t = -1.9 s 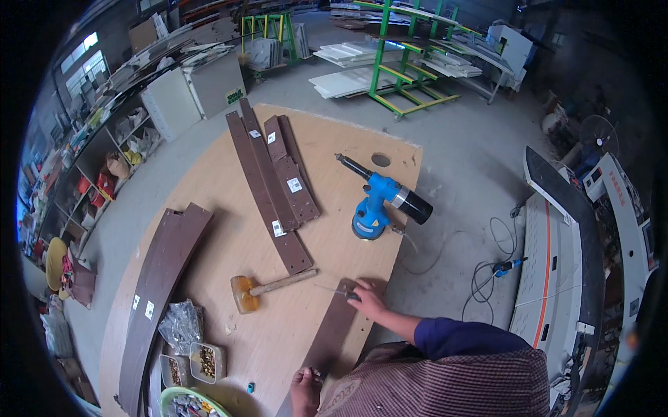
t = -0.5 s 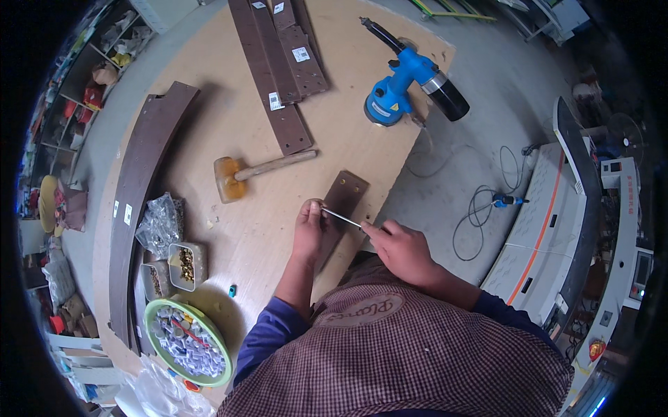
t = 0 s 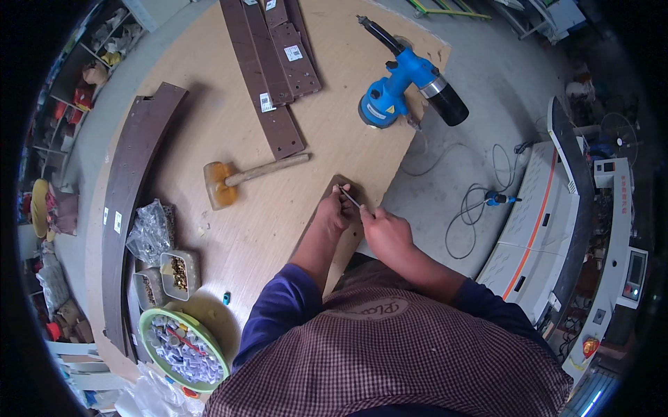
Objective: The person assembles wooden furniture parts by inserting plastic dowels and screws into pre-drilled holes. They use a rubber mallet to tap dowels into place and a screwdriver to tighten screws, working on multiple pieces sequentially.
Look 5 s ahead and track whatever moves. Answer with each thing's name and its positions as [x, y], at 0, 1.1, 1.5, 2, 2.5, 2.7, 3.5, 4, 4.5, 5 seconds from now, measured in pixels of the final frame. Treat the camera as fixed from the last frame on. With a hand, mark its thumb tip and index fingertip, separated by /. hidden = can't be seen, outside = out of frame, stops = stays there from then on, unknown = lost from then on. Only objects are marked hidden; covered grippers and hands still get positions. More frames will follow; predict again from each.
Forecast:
long brown wooden slat: [311, 238] [284, 285] [283, 285] [282, 294] [273, 303] [273, 303] [273, 303] [273, 303] [281, 284] [270, 294]
black-handled screwdriver: [357, 204] [346, 185] [357, 192] [354, 186] [347, 181] [331, 237] [346, 246] [369, 212] [358, 207] [357, 194]
left hand: [335, 184]/[347, 188] [335, 247]/[333, 243] [303, 236]/[309, 231] [300, 264]/[307, 263] [289, 258]/[300, 250] [285, 248]/[294, 239] [309, 232]/[315, 227] [349, 193]/[359, 193] [304, 262]/[305, 255] [305, 261]/[304, 252]
right hand: [372, 224]/[367, 207] [359, 181]/[358, 180] [363, 193]/[366, 192] [362, 183]/[364, 184] [362, 187]/[361, 184] [344, 238]/[347, 232] [365, 257]/[359, 246] [381, 232]/[377, 214] [369, 232]/[370, 227] [369, 190]/[368, 187]

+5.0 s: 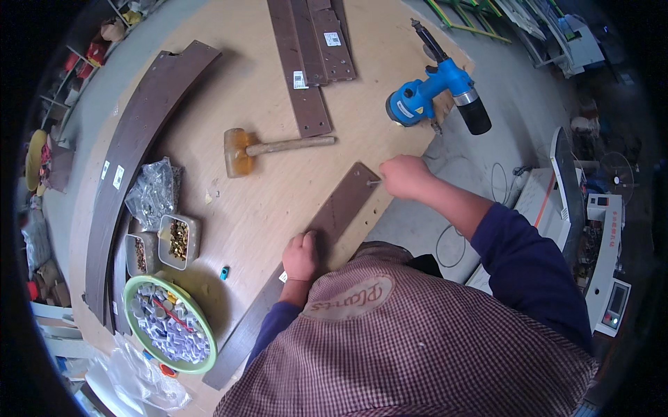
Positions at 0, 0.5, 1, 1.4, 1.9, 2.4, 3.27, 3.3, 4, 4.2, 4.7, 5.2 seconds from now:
long brown wooden slat: [289, 267] [278, 299] [277, 297] [291, 272] [291, 274] [283, 283] [231, 399] [229, 414] [281, 291] [279, 294] [287, 296] [287, 296]
black-handled screwdriver: [379, 181] [328, 217] [327, 208] [406, 158] [389, 158] [320, 237] [304, 277] [302, 272] [312, 250] [274, 240] [253, 235] [236, 230]
left hand: [312, 243]/[313, 234] [308, 243]/[307, 239] [284, 324]/[289, 319] [264, 324]/[274, 327] [263, 323]/[272, 324] [261, 331]/[270, 325] outside unknown
right hand: [392, 180]/[389, 177] [348, 216]/[342, 206] [331, 212]/[339, 205] [391, 152]/[389, 154] [368, 167]/[371, 169] [328, 233]/[311, 218] [307, 275]/[288, 261] [306, 272]/[288, 258] [319, 258]/[320, 250] [290, 246]/[283, 234] [240, 229]/[237, 222] [242, 210]/[240, 204]

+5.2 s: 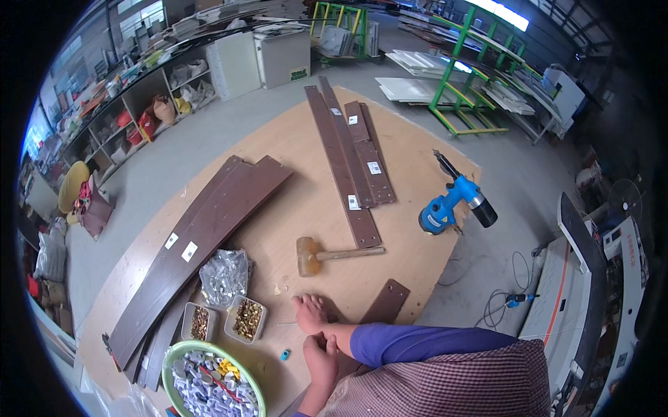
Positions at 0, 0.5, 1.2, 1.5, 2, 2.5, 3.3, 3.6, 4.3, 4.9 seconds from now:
long brown wooden slat: [378, 313] [378, 313] [378, 313] [378, 313] [378, 313] [378, 313] [349, 359] [348, 358] [343, 367] [343, 371]
black-handled screwdriver: [292, 323] [290, 325] [305, 319] [305, 319] [305, 319] [311, 320] stops
yellow plastic dowel: hidden hidden hidden hidden hidden [334, 358] [389, 280] [392, 284] [388, 298] hidden
yellow plastic dowel: hidden hidden hidden hidden hidden [326, 355] [328, 329] [328, 329] [328, 329] [334, 327]
left hand: [333, 337]/[322, 338] [326, 336]/[320, 336] [221, 367]/[215, 364] [230, 366]/[223, 364] [232, 368]/[230, 369] [327, 355]/[337, 359] [368, 359]/[343, 338] [364, 359]/[343, 339] [356, 361]/[343, 344] [337, 333]/[329, 332]
right hand: [300, 307]/[297, 303] [298, 307]/[296, 302] [306, 301]/[302, 297] [308, 302]/[302, 296] [308, 306]/[300, 298] [337, 363]/[339, 353] [390, 280]/[393, 280] [393, 279]/[392, 282] [390, 294]/[389, 289] [363, 326]/[362, 323]

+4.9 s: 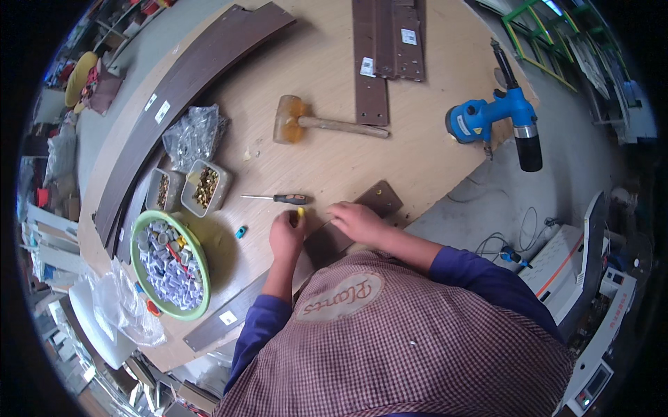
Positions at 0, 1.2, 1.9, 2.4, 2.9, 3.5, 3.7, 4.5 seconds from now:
long brown wooden slat: [299, 266] [300, 258] [300, 258] [298, 258] [304, 251] [310, 243] [313, 240] [323, 231]
yellow plastic dowel: [301, 213] [395, 196] [394, 198] [394, 196] [394, 196] [388, 198] [389, 198] hidden
left hand: [305, 219]/[298, 214] [338, 250]/[343, 218] stops
right hand: [334, 221]/[334, 217] [392, 195]/[387, 194] [393, 195]/[390, 188] [393, 178]/[390, 171] [359, 149]/[356, 146] [393, 200]/[391, 198] stops

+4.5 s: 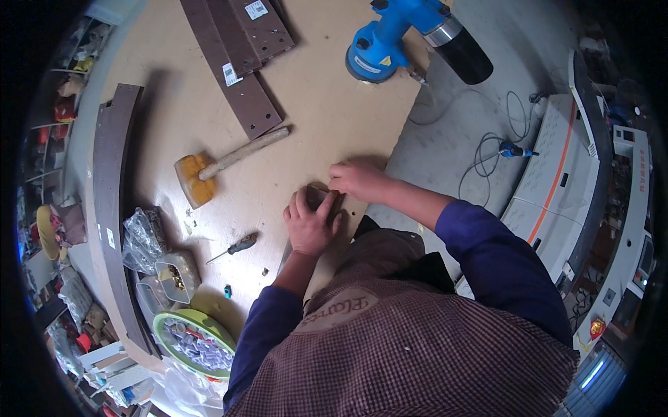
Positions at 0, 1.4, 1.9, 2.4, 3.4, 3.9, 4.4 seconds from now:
long brown wooden slat: [289, 255] [289, 256] [289, 252] [287, 252] [303, 245] [316, 262] [314, 265]
amber rubber mallet with wooden handle: [218, 167] [373, 173] [380, 162] [381, 158] [360, 137] stops
yellow plastic dowel: hidden [335, 188] [335, 185] [335, 186] [337, 200] [360, 218] [359, 218]
left hand: [336, 217]/[332, 192] [337, 215]/[333, 189] [335, 213]/[332, 189] [333, 215]/[331, 192] [342, 219]/[310, 194] [359, 239]/[339, 207] [360, 236]/[354, 214]
right hand: [341, 191]/[334, 187] [401, 190]/[398, 173] [404, 178]/[401, 163] [403, 176]/[401, 162] [337, 197]/[336, 196] [359, 214]/[358, 214] [360, 217]/[359, 214]

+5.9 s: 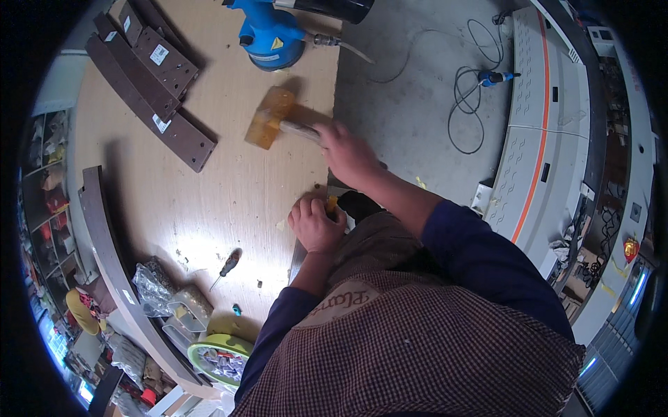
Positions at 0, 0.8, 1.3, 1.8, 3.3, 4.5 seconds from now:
long brown wooden slat: [300, 253] [299, 254] [299, 255] [295, 272] [277, 293] [279, 283]
amber rubber mallet with wooden handle: [295, 128] [384, 156] [372, 179] [388, 160] [280, 141] [281, 139]
yellow plastic dowel: [332, 202] [331, 202] [330, 205] hidden [307, 206] [305, 217]
left hand: [336, 210]/[322, 202] [334, 210]/[321, 201] [334, 213]/[318, 203] [335, 214]/[319, 205] [315, 235]/[275, 219] [315, 237]/[300, 221]
right hand: [320, 147]/[321, 127] [393, 176]/[400, 182] [386, 194]/[399, 195] [394, 180]/[402, 186] [302, 197]/[299, 191] [311, 215]/[305, 214]

